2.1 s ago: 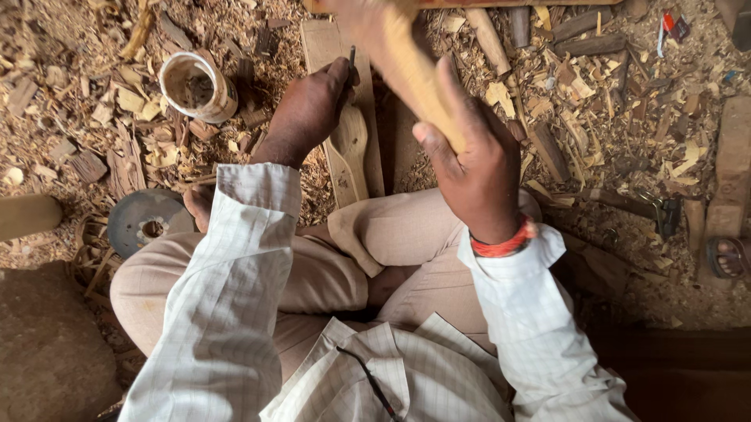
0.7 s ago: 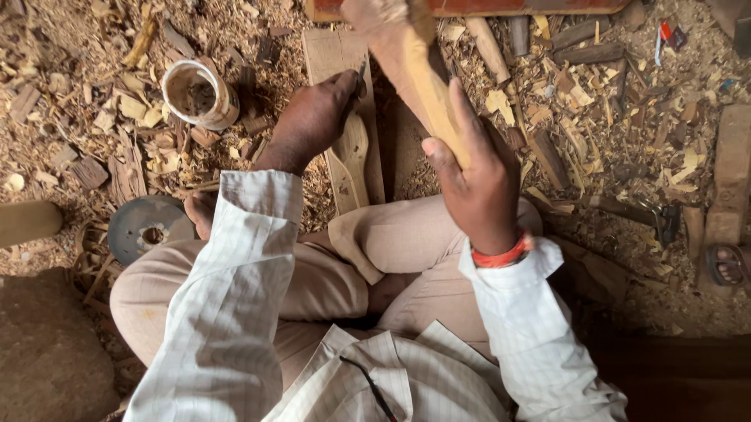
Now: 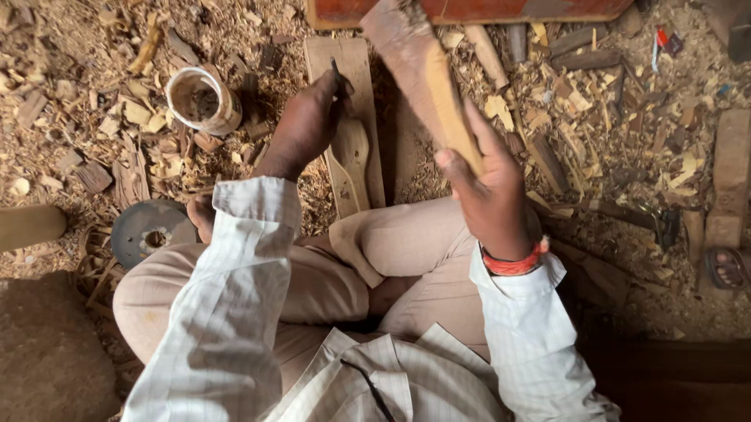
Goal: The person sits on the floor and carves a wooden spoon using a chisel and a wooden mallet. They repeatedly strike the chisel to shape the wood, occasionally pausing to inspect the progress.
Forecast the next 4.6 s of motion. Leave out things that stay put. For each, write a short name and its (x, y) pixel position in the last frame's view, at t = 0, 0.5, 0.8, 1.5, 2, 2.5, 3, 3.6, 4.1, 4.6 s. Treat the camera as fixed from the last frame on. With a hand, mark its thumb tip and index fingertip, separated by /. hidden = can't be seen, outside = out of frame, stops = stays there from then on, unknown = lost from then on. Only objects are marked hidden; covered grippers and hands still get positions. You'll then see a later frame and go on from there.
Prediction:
wooden mallet: (425, 77) (432, 81) (437, 71) (419, 68) (432, 68) (410, 73) (449, 84) (394, 82) (418, 76) (487, 74)
thin metal chisel: (338, 77) (349, 74) (355, 78) (356, 71) (354, 70) (356, 77) (345, 71) (356, 85) (358, 71) hidden
left hand: (345, 100)/(344, 92) (343, 102)/(347, 86) (351, 99)/(349, 89) (348, 96)/(347, 89) (347, 95)/(347, 85) (349, 98)/(346, 90) (344, 96)/(347, 79) (346, 97)/(349, 83) (349, 92)/(349, 78) (329, 98)/(307, 71)
right hand: (442, 154)/(469, 98) (454, 158)/(479, 104) (439, 146)/(473, 89) (420, 131)/(452, 75) (434, 129)/(473, 77) (417, 130)/(448, 74) (453, 143)/(485, 94) (419, 145)/(434, 90) (421, 129)/(450, 75) (486, 150)/(514, 111)

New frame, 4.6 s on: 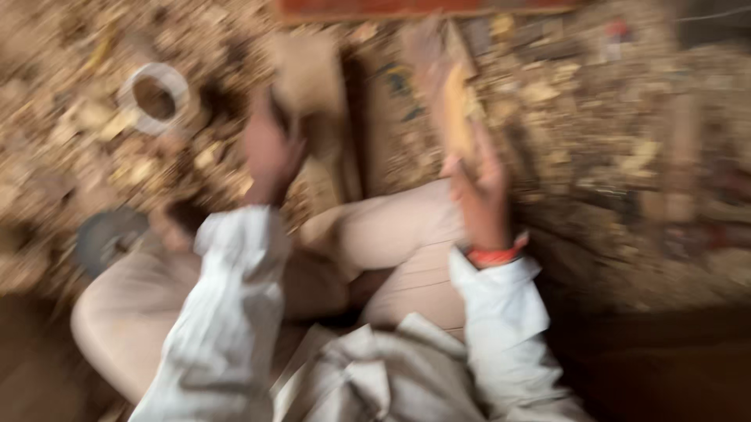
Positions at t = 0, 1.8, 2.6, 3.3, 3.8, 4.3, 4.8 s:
wooden mallet: (444, 88) (521, 116) (416, 135) (338, 81) (333, 80) (342, 80) (366, 84)
thin metal chisel: hidden hidden (296, 96) (308, 111) (315, 108) (308, 106) (294, 99)
left hand: (294, 120)/(270, 95) (297, 113)/(287, 95) (303, 117)/(294, 103) (303, 122)/(303, 109) (297, 121)/(306, 105) (294, 127)/(298, 115) (300, 120)/(292, 102)
right hand: (451, 159)/(473, 121) (528, 172)/(518, 151) (447, 205)/(451, 162) (366, 136)/(383, 81) (362, 128)/(375, 70) (367, 129)/(378, 70) (386, 126)/(408, 76)

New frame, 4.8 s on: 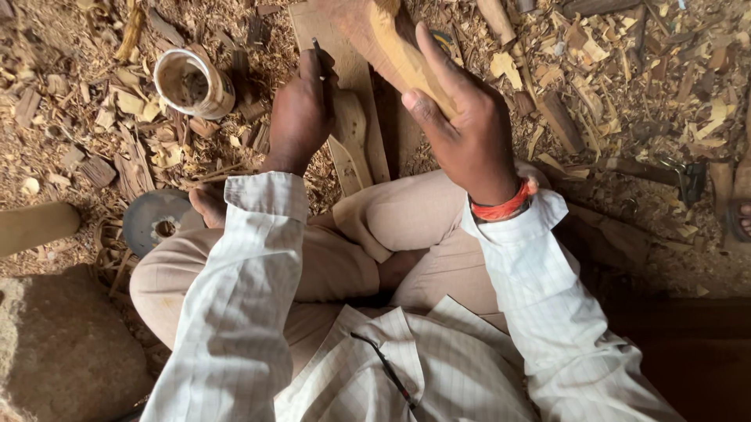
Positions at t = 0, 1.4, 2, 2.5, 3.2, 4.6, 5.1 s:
wooden mallet: (385, 45) (360, 48) (363, 47) (364, 51) (337, 46) (494, 69) (355, 51)
thin metal chisel: (319, 59) (329, 71) (309, 67) (320, 69) hidden (302, 71) hidden
left hand: (326, 81)/(317, 62) (325, 85)/(322, 78) (326, 83)/(312, 67) (323, 81)/(314, 71) (325, 89)/(314, 71) (319, 82)/(306, 69) (318, 87)/(306, 77)
right hand: (408, 92)/(432, 33) (388, 105)/(402, 47) (395, 107)/(414, 44) (394, 108)/(417, 49) (371, 102)/(383, 36) (439, 122)/(448, 99) (393, 97)/(424, 64)

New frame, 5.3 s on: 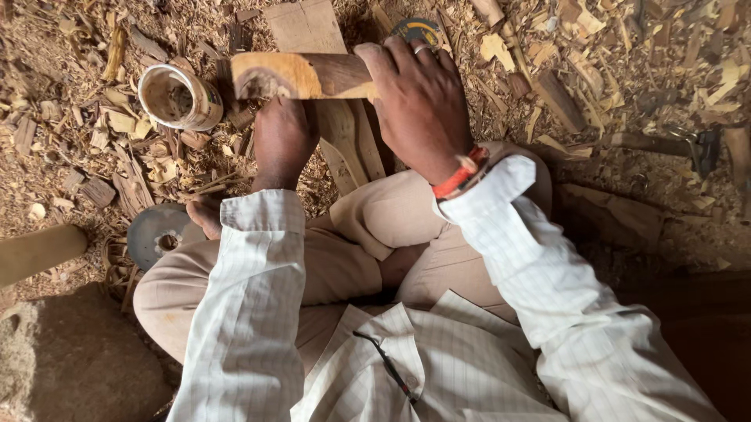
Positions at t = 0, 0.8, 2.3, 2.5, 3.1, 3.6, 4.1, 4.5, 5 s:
wooden mallet: (307, 76) (301, 64) (290, 33) (310, 63) (364, 48) (328, 55) (296, 80) (281, 51) (428, 64)
thin metal chisel: hidden hidden (299, 85) (292, 84) (273, 81) (281, 88) (254, 91) (230, 93) (201, 96)
left hand: (305, 96)/(296, 95) (310, 97)/(295, 87) (315, 97)/(299, 81) (318, 95)/(297, 73) (293, 84)/(258, 69) (308, 96)/(286, 88) (309, 101)/(283, 83) (306, 97)/(282, 76) (217, 92)/(205, 87)
right hand: (381, 87)/(364, 44) (366, 104)/(335, 23) (348, 105)/(345, 32) (357, 114)/(342, 38) (394, 110)/(419, 37) (368, 119)/(387, 45) (349, 118)/(324, 50) (352, 115)/(330, 41) (436, 102)/(426, 100)

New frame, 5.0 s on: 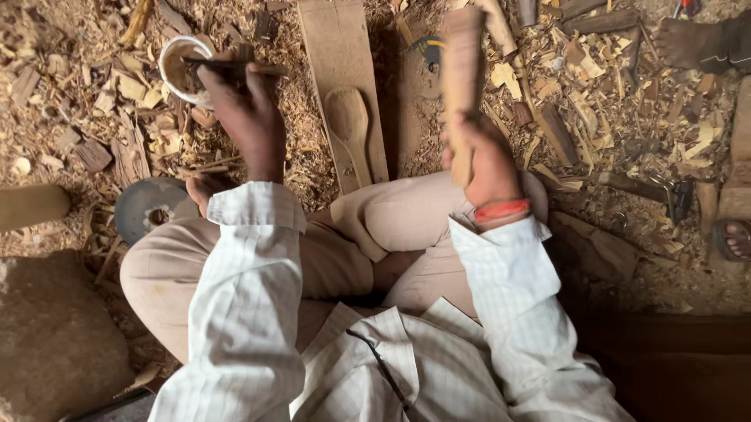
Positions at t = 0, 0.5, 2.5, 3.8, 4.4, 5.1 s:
wooden mallet: (461, 82) (464, 78) (420, 98) (365, 86) (401, 91) (371, 87)
thin metal chisel: (235, 66) (302, 68) hidden hidden hidden hidden
left hand: (252, 65)/(241, 57) (309, 68)/(299, 57) (331, 78)/(327, 77) (328, 81)/(315, 70) (322, 71)/(318, 66) (332, 84)/(326, 76)
right hand: (463, 118)/(450, 115) (456, 99)/(449, 104) (384, 92)/(392, 85) (381, 106)/(389, 66) (395, 108)/(412, 63) (381, 103)/(392, 70)

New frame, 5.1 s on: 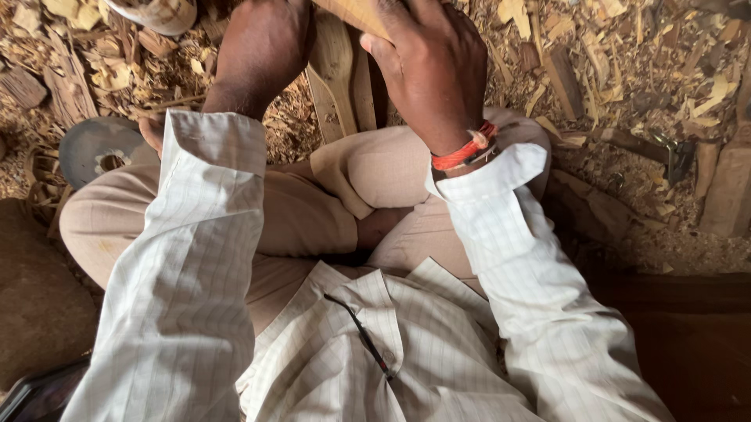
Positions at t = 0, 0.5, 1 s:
wooden mallet: (354, 12) (397, 13) (371, 13)
right hand: (367, 35)/outside (373, 17)/outside (368, 31)/outside

